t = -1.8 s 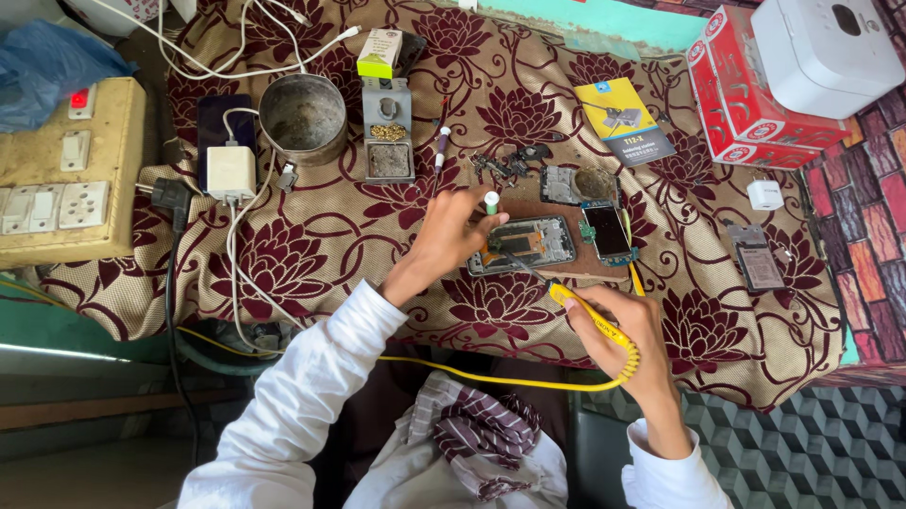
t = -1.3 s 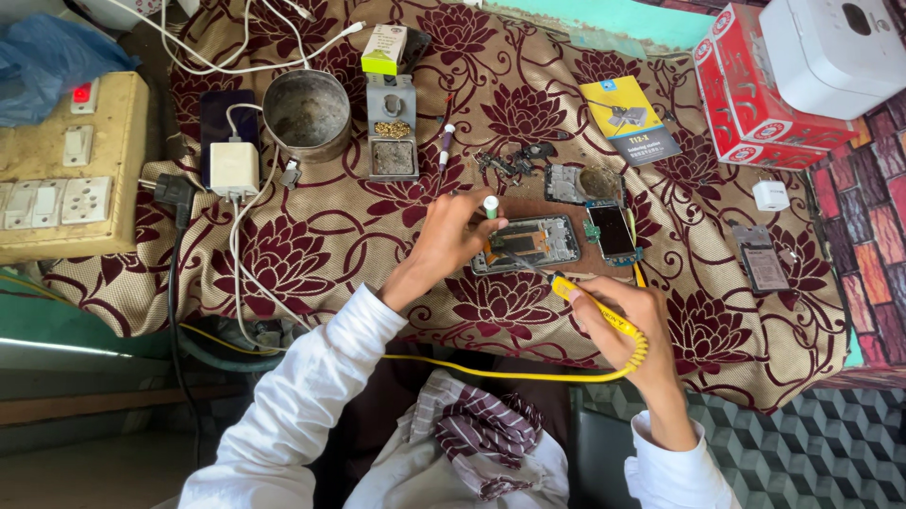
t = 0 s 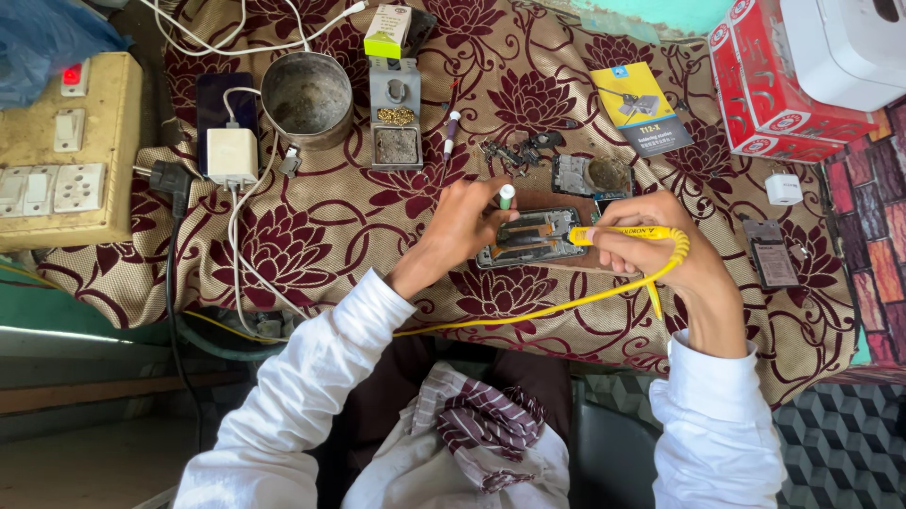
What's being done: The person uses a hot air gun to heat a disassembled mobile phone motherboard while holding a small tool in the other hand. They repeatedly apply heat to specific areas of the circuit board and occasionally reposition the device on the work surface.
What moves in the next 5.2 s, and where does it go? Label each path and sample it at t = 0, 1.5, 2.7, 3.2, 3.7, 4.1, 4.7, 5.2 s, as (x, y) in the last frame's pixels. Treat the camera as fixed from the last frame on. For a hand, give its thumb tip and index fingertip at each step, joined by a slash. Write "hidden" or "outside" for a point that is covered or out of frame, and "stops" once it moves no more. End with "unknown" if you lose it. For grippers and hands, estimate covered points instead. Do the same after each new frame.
yellow soldering iron: (595, 236) (595, 268) (605, 274) (609, 274) (612, 251) (608, 249) (605, 242) (598, 250)
right hand: (595, 240)/(595, 251) (596, 280)/(602, 261) (614, 261)/(602, 265) (623, 258)/(606, 268) (625, 238)/(614, 244) (606, 242)/(607, 253) (608, 225)/(605, 242) (598, 239)/(596, 255)

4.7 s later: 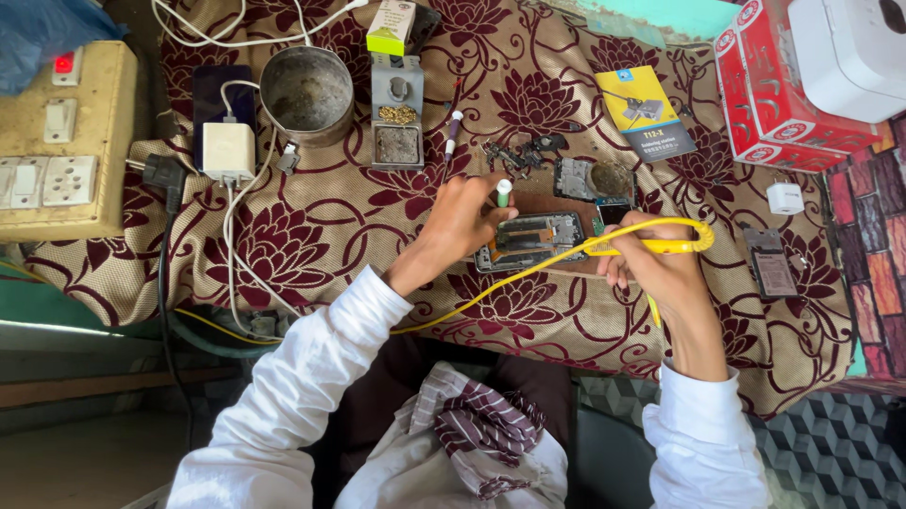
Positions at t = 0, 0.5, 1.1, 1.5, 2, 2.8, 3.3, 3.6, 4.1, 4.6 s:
yellow soldering iron: (607, 247) (600, 256) (605, 278) (607, 279) (607, 276) (601, 272) (602, 272) (601, 274) (600, 276) (590, 296)
right hand: (611, 230)/(607, 247) (601, 244)/(598, 260) (610, 269)/(597, 274) (611, 269)/(600, 276) (613, 265)/(606, 279) (606, 261)/(603, 280) (604, 261)/(600, 278) (603, 260)/(600, 279) (601, 264)/(602, 284) (588, 283)/(591, 301)

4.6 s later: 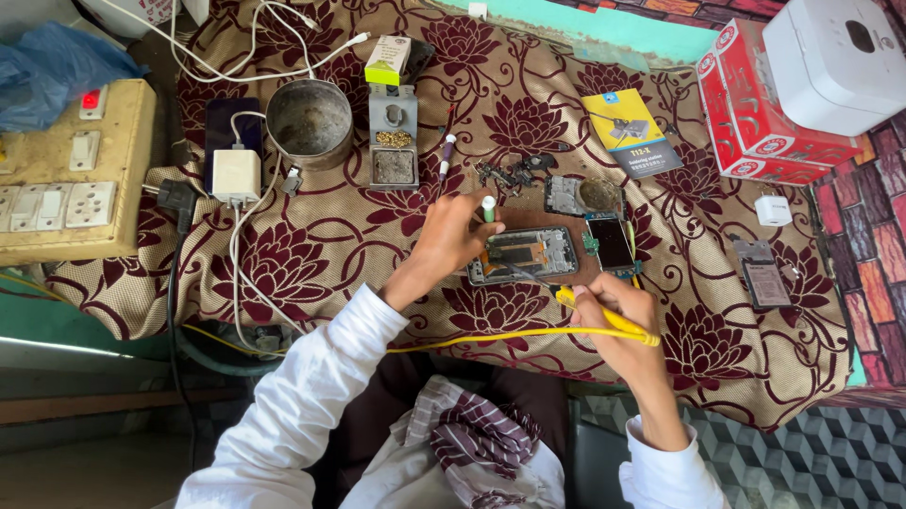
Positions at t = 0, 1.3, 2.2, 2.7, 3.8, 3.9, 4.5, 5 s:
yellow soldering iron: (582, 304) (582, 299) (595, 264) (589, 262) (592, 279) (599, 285) (674, 246) (642, 226)
right hand: (579, 292)/(583, 310) (581, 286)/(582, 306) (589, 261)/(590, 270) (590, 253)/(592, 271) (590, 268)/(588, 280) (600, 273)/(594, 283) (672, 233)/(669, 239) (638, 212)/(635, 214)

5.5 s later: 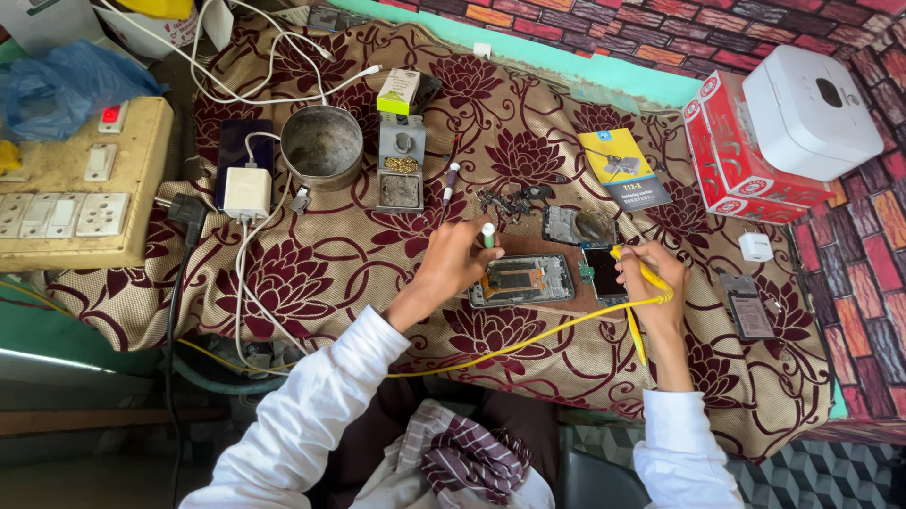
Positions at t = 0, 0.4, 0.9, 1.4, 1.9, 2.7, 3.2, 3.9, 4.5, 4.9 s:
yellow soldering iron: (630, 262) (634, 289) (580, 338) (577, 328) (573, 335) (567, 334) (568, 334) (563, 335) (567, 335) (563, 343)
right hand: (627, 251)/(624, 253) (630, 284)/(625, 286) (578, 333)/(573, 330) (574, 319)/(574, 333) (567, 326)/(568, 340) (564, 324)/(563, 335) (566, 325)/(564, 340) (560, 326)/(564, 340) (567, 326)/(563, 334) (563, 335)/(559, 342)

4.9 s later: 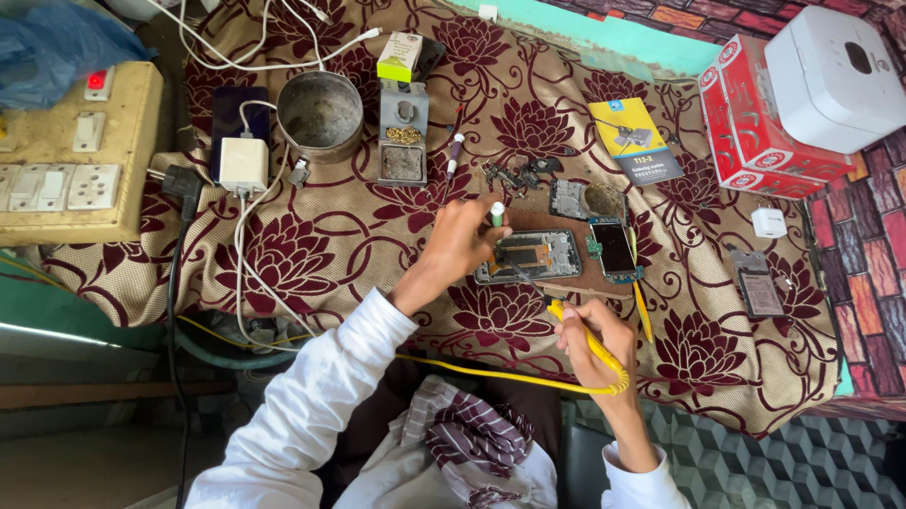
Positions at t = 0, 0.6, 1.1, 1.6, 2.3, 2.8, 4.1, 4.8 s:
yellow soldering iron: (569, 322) (569, 317) (571, 322) (574, 319) (573, 321) (571, 317) (576, 322) (628, 305)
right hand: (569, 314)/(564, 321) (571, 311)/(567, 320) (571, 311)/(567, 322) (573, 311)/(569, 320) (572, 310)/(570, 323) (572, 311)/(567, 318) (574, 310)/(571, 324) (630, 298)/(624, 293)

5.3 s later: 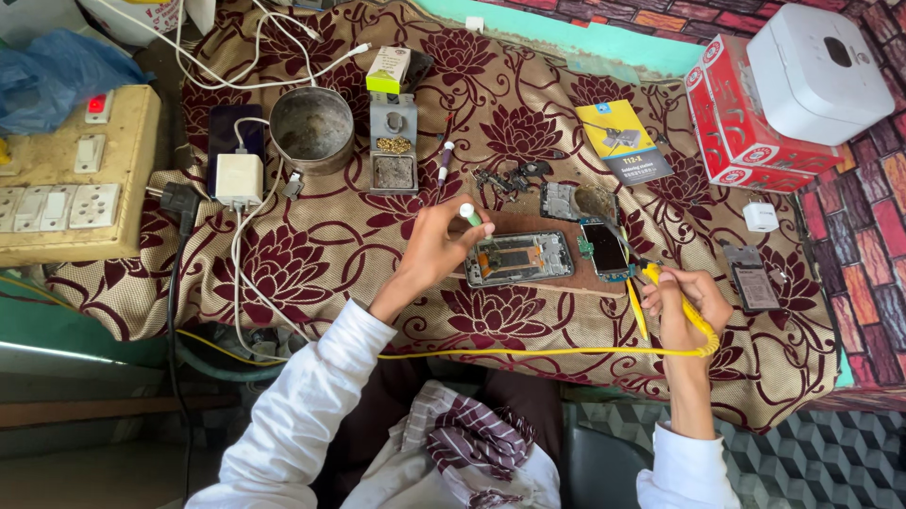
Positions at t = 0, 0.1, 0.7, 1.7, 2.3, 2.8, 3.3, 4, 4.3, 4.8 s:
yellow soldering iron: (665, 286) (664, 281) (460, 157) (392, 131) stops
green screwdriver with white cap: (473, 218) (471, 217) (364, 237) (475, 246) (474, 217) stops
small green circuit board: hidden hidden hidden hidden hidden hidden hidden (525, 258) (515, 286) (519, 299)
thin metal tweezers: hidden hidden hidden hidden (629, 250) (627, 251) (627, 251) (620, 234) (613, 241) (641, 286)
left hand: (490, 229)/(483, 228) (490, 227)/(483, 225) (386, 213)/(377, 210) (480, 244)/(488, 230) (469, 225)/(475, 215) (494, 274)/(495, 241) (490, 273)/(494, 234) (517, 255)/(519, 233) (496, 240)/(524, 252) (510, 250)/(534, 292)
right hand: (666, 276)/(663, 273) (665, 270)/(662, 268) (451, 143)/(455, 146) (603, 207)/(614, 192) (633, 284)/(634, 278) (633, 284)/(636, 275) (634, 284)/(637, 276) (622, 268)/(623, 259) (609, 252)/(614, 244) (638, 295)/(649, 286)

